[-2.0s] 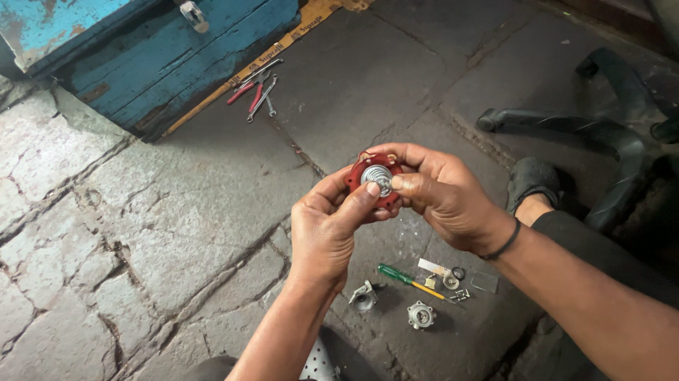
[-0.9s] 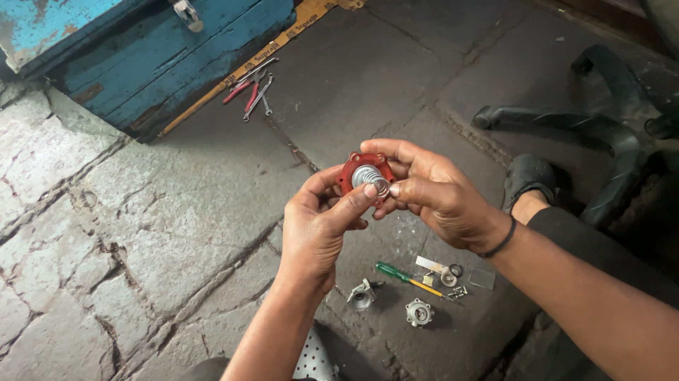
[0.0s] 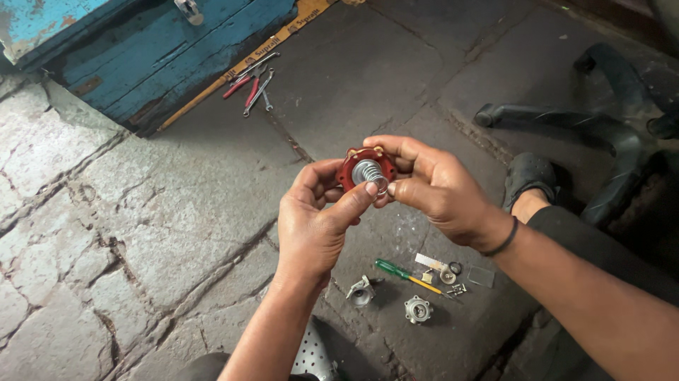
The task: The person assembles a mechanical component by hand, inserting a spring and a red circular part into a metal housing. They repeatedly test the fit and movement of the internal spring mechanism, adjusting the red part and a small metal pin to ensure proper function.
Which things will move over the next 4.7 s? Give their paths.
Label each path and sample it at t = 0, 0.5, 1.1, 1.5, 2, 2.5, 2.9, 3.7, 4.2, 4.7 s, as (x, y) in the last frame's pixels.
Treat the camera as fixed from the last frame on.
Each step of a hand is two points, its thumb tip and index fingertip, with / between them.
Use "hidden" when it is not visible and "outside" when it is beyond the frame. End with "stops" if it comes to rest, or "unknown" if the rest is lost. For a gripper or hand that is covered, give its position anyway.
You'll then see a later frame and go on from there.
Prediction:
left hand: (371, 186)/(353, 166) (367, 184)/(352, 164) (365, 181)/(351, 165) (360, 179)/(351, 167) (357, 178)/(348, 169) (368, 185)/(353, 169) (363, 186)/(352, 170) (364, 186)/(350, 168) (356, 184)/(343, 164) (349, 181)/(352, 162)

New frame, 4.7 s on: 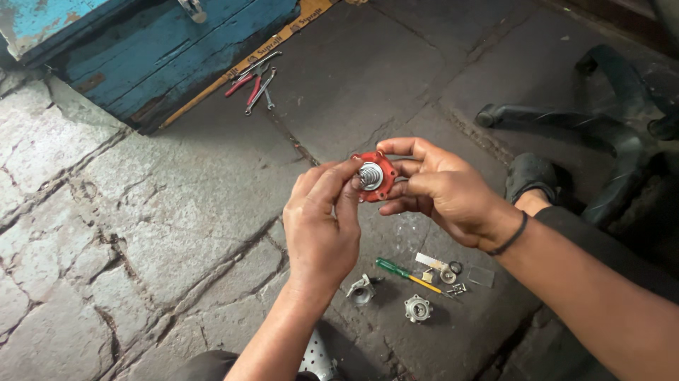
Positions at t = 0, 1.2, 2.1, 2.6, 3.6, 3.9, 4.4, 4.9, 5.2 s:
red diaphragm with metal pin: (372, 177) (367, 175) (383, 190) (388, 194) (398, 174) (393, 172) (380, 172) (377, 177) (398, 202)
metal coil spring: (365, 177) (336, 189) hidden hidden (334, 210) (362, 256) (354, 255) hidden hidden
left hand: (353, 179)/(356, 161) (355, 180)/(360, 162) (352, 187)/(360, 175) (359, 187)/(365, 177) (327, 181)/(334, 192) (366, 188)/(373, 208) (369, 192)/(374, 192) (354, 180)/(357, 181) (376, 193)/(379, 195)
right hand: (399, 171)/(382, 147) (375, 208)/(367, 150) (368, 220)/(373, 160) (373, 213)/(374, 174) (392, 197)/(386, 146) (409, 171)/(386, 133) (414, 173)/(385, 149) (412, 170)/(395, 172) (407, 169)/(392, 174)

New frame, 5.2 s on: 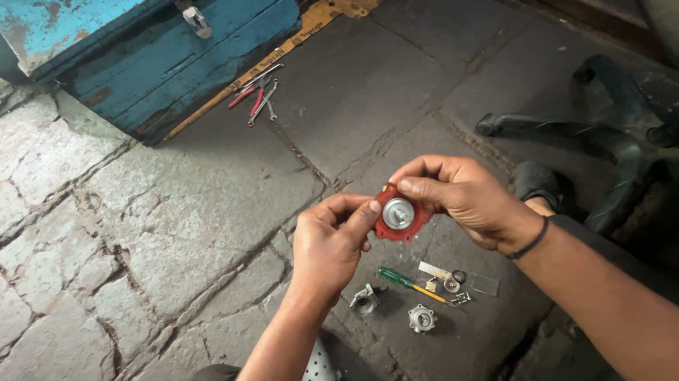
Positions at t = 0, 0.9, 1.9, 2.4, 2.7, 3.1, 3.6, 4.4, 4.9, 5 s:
red diaphragm with metal pin: (399, 213) (401, 216) (393, 215) (380, 209) (386, 190) (384, 182) (378, 183) (381, 194) stops
left hand: (377, 204)/(380, 206) (368, 200)/(380, 202) (372, 198)/(376, 206) (354, 190)/(359, 199) (371, 196)/(374, 203) (378, 208)/(379, 209) (367, 196)/(368, 191) (357, 193)/(369, 189) stops
right hand: (407, 181)/(393, 185) (415, 180)/(404, 188) (412, 182)/(399, 191) (403, 188)/(391, 196) (414, 174)/(401, 178) (416, 171)/(403, 172) (399, 200)/(392, 189) (391, 210)/(382, 169) (394, 221)/(381, 168) (395, 222)/(381, 167)

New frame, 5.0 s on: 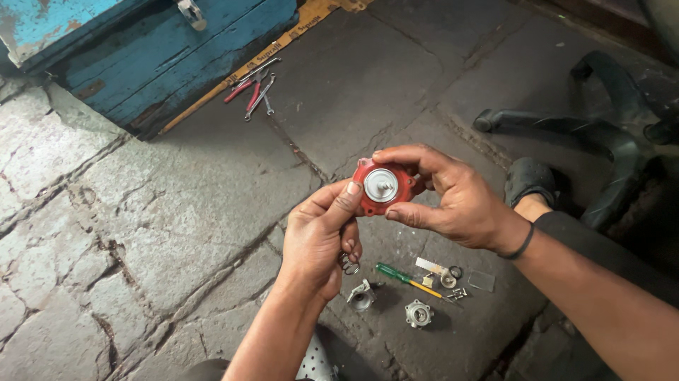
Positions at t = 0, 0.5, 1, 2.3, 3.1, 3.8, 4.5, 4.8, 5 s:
red diaphragm with metal pin: (381, 186) (379, 186) (385, 191) (387, 193) (379, 182) (370, 194) (378, 198) stops
left hand: (350, 187)/(367, 187) (357, 189)/(366, 184) (359, 189)/(370, 186) (362, 191)/(376, 189) (371, 192)/(368, 184) (349, 195)/(369, 170) (364, 203)/(377, 174) stops
right hand: (393, 217)/(379, 162) (407, 190)/(389, 142) (410, 180)/(394, 183) (413, 181)/(393, 184) (403, 179)/(392, 171) (384, 235)/(403, 187) (397, 213)/(402, 201) (400, 209)/(408, 198) (401, 208)/(409, 198)

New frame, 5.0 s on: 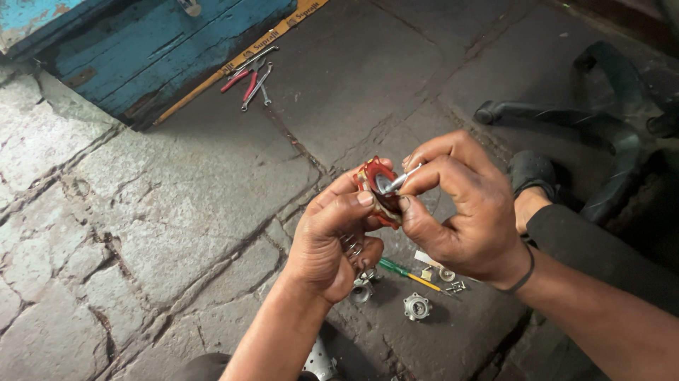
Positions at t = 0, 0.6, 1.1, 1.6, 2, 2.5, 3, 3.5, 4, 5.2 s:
red diaphragm with metal pin: (382, 190) (379, 192) (389, 194) (398, 188) (391, 187) (388, 188) (391, 188) (404, 196) (384, 186) (343, 163)
metal coil spring: (355, 252) (351, 255) hidden hidden hidden hidden hidden hidden hidden (335, 255)
left hand: (365, 196)/(382, 166) (366, 188)/(383, 176) (385, 201)/(377, 176) (400, 218)/(369, 169) (396, 209)/(372, 170) (380, 200)/(380, 174) (376, 197)/(379, 182) (389, 196)/(380, 195) (367, 184)/(368, 188) (314, 162)/(363, 165)
right hand: (402, 201)/(410, 190) (404, 177)/(395, 174) (408, 169)/(395, 180) (411, 178)/(389, 174) (412, 172)/(389, 179) (417, 177)/(406, 177) (417, 174)/(407, 176) (428, 170)/(412, 185) (414, 164)/(399, 176) (363, 130)/(354, 141)

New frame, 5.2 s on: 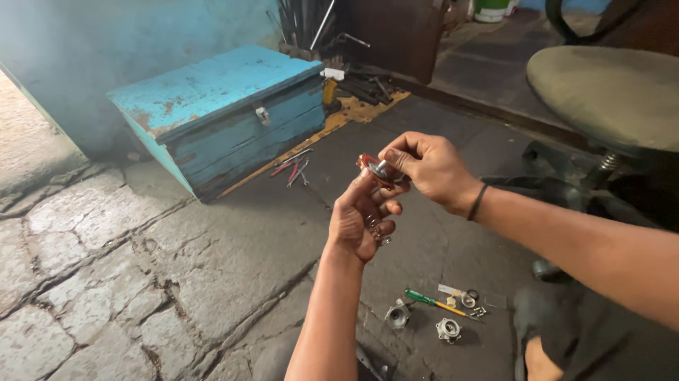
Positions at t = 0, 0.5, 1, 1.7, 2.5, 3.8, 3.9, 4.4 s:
red diaphragm with metal pin: (380, 171) (385, 195) (436, 216) (433, 200) (411, 205) (418, 209) stops
metal coil spring: (377, 230) (384, 249) (420, 267) (423, 238) (409, 246) (409, 249) stops
left hand: (366, 168)/(391, 173) (382, 194)/(394, 194) (439, 215)/(445, 218) (403, 197)/(444, 204) (375, 189)/(431, 208) (383, 193)/(430, 206) (383, 193)/(430, 206) (390, 194)/(430, 213)
right hand: (391, 152)/(385, 161) (401, 183)/(395, 185) (437, 245)/(428, 199) (427, 230)/(433, 171) (424, 229)/(416, 176) (417, 225)/(418, 179) stops

